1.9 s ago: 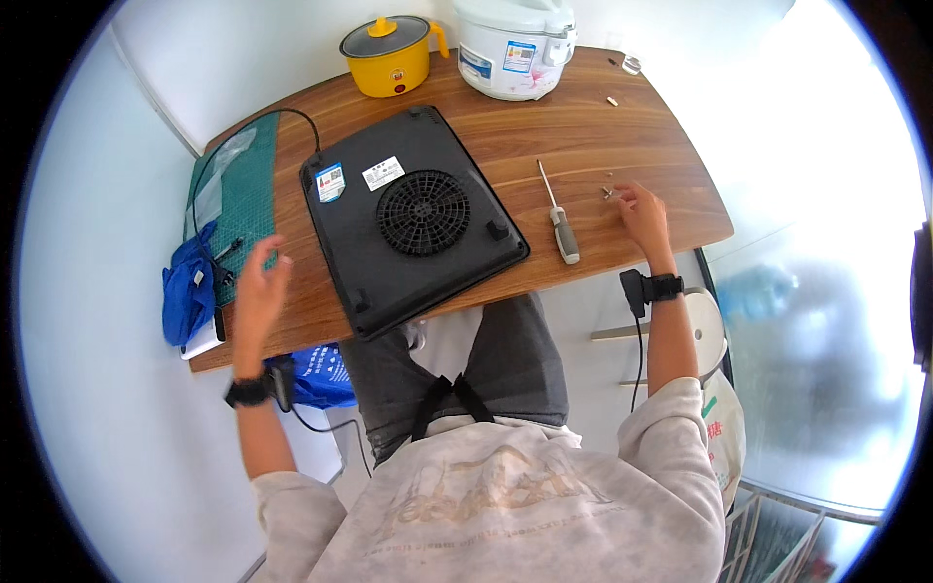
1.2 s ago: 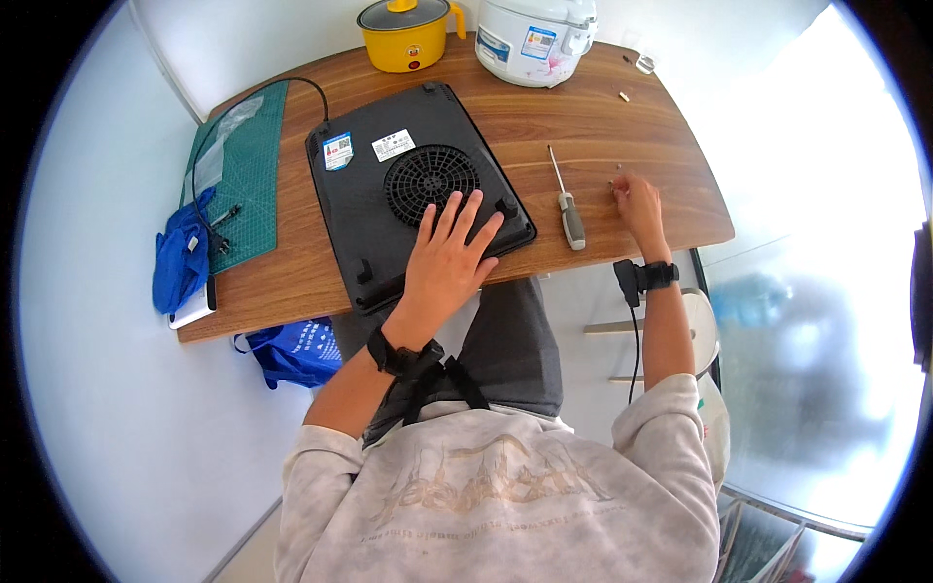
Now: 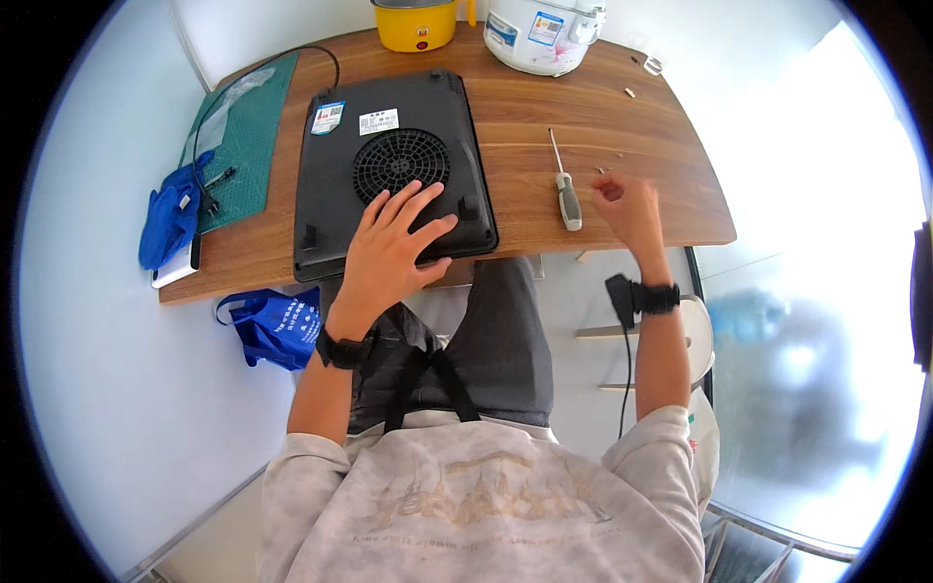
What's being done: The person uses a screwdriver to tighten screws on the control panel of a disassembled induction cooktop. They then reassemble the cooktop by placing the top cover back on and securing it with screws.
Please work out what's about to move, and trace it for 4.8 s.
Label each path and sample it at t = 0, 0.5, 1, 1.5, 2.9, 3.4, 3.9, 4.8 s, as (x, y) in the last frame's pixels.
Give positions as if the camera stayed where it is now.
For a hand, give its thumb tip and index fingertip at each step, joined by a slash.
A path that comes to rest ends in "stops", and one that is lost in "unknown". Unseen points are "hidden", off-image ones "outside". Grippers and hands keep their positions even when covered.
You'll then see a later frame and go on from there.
gray-handled screwdriver: (563, 181) (563, 181) (563, 181) (563, 181) (563, 181) (563, 181) (563, 181) (587, 199)
small metal screw: (595, 189) (496, 237) (493, 236) (493, 234) (492, 238) (491, 242) stops
left hand: (442, 259)/(449, 224) (442, 264)/(451, 228) (442, 262)/(451, 229) (445, 263)/(453, 228) (446, 262)/(455, 226) (446, 263)/(454, 228) (446, 260)/(454, 227) (475, 251)/(489, 207)
right hand: (594, 190)/(594, 186) (499, 236)/(505, 227) (498, 238)/(505, 228) (498, 235)/(502, 227) (497, 253)/(497, 238) (497, 257)/(497, 246) (509, 263)/(506, 252) (590, 221)/(607, 203)

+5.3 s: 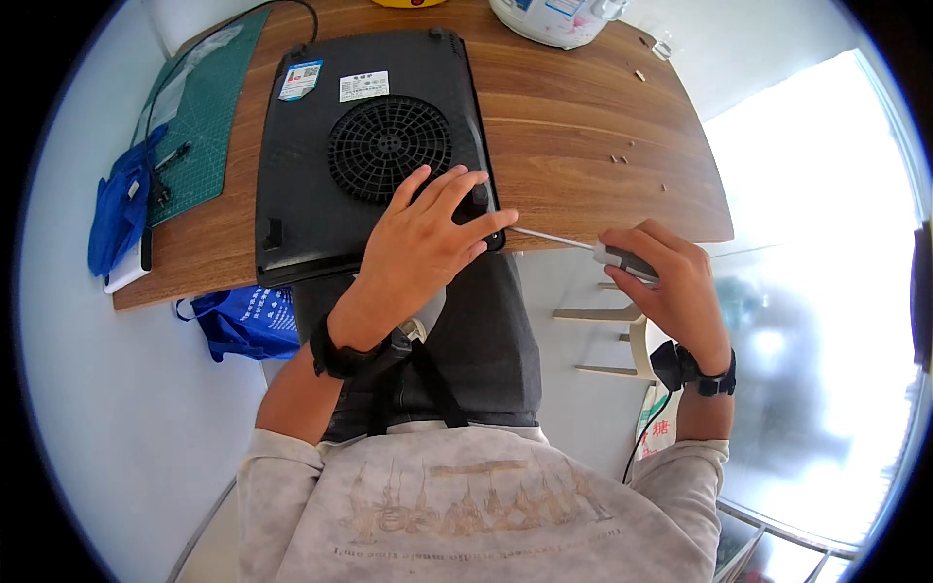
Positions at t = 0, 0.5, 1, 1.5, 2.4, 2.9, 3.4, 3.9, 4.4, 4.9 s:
gray-handled screwdriver: (598, 251) (596, 245) (599, 231) (598, 232) (551, 277) (540, 252) (523, 236) (514, 210) (497, 193) (560, 221)
right hand: (613, 273)/(611, 243) (617, 267)/(603, 238) (620, 246)/(604, 221) (619, 252)/(604, 225) (574, 303)/(576, 281) (569, 254)/(578, 199) (533, 239)/(567, 209) (539, 193)/(569, 185) (547, 231)/(550, 170) (583, 230)/(601, 197)

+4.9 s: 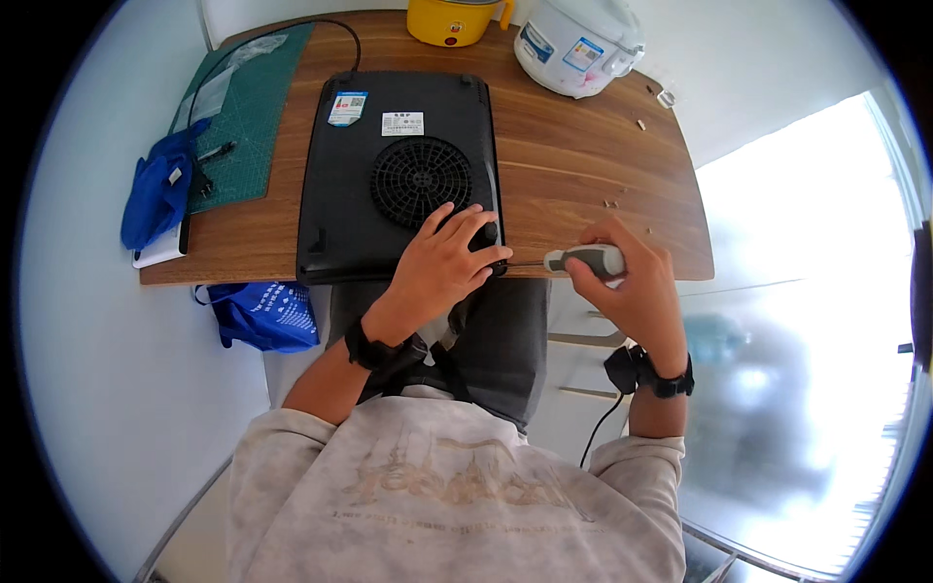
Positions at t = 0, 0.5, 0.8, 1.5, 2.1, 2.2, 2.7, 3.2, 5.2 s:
gray-handled screwdriver: (554, 261) (575, 283) (570, 279) (550, 265) (538, 255) (538, 254) (523, 247) (516, 231) (549, 220)
left hand: (487, 269)/(506, 251) (484, 269)/(507, 252) (483, 270)/(505, 255) (483, 269)/(505, 254) (481, 268)/(502, 253) (481, 266)/(502, 251) (471, 263)/(482, 242) (499, 260)/(506, 211) (473, 269)/(487, 247)
right hand: (572, 266)/(588, 242) (601, 307)/(606, 283) (596, 306)/(594, 284) (590, 292)/(570, 265) (551, 274)/(554, 252) (542, 275)/(559, 249) (516, 233)/(537, 219) (489, 252)/(526, 213) (537, 202)/(561, 216)

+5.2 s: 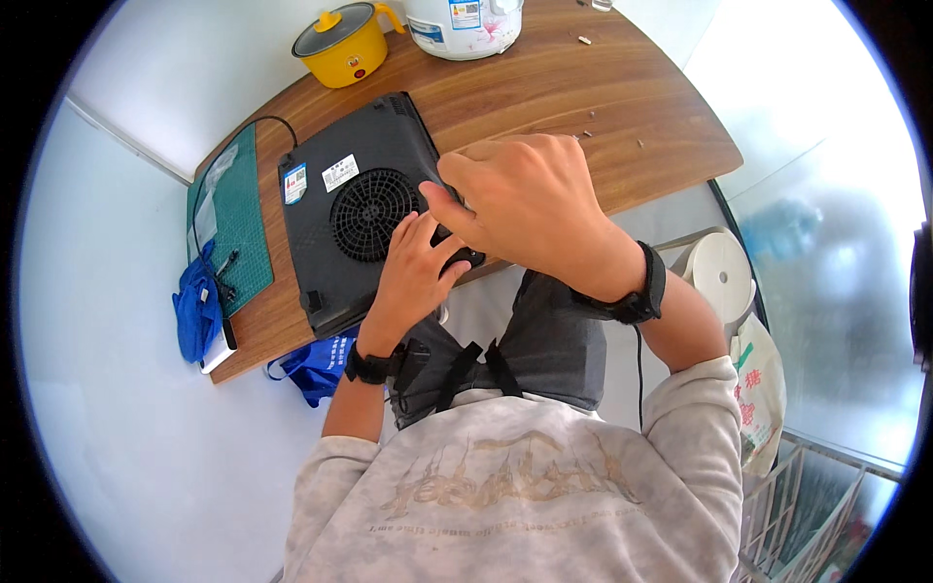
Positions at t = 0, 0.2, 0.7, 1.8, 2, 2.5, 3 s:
gray-handled screwdriver: (456, 201) (456, 206) (454, 216) (464, 203) (488, 212) (567, 190) (568, 196)
left hand: (464, 266)/(466, 240) (467, 258)/(464, 238) (459, 256)/(461, 240) (449, 247)/(456, 219) (445, 244)/(451, 219) (434, 238)/(451, 219) (438, 233)/(464, 214)
right hand: (429, 192)/(472, 188) (413, 201)/(462, 188) (459, 245)/(466, 208) (458, 224)/(465, 179) (460, 223)/(490, 191) (571, 142)/(603, 152) (579, 168)/(611, 165)

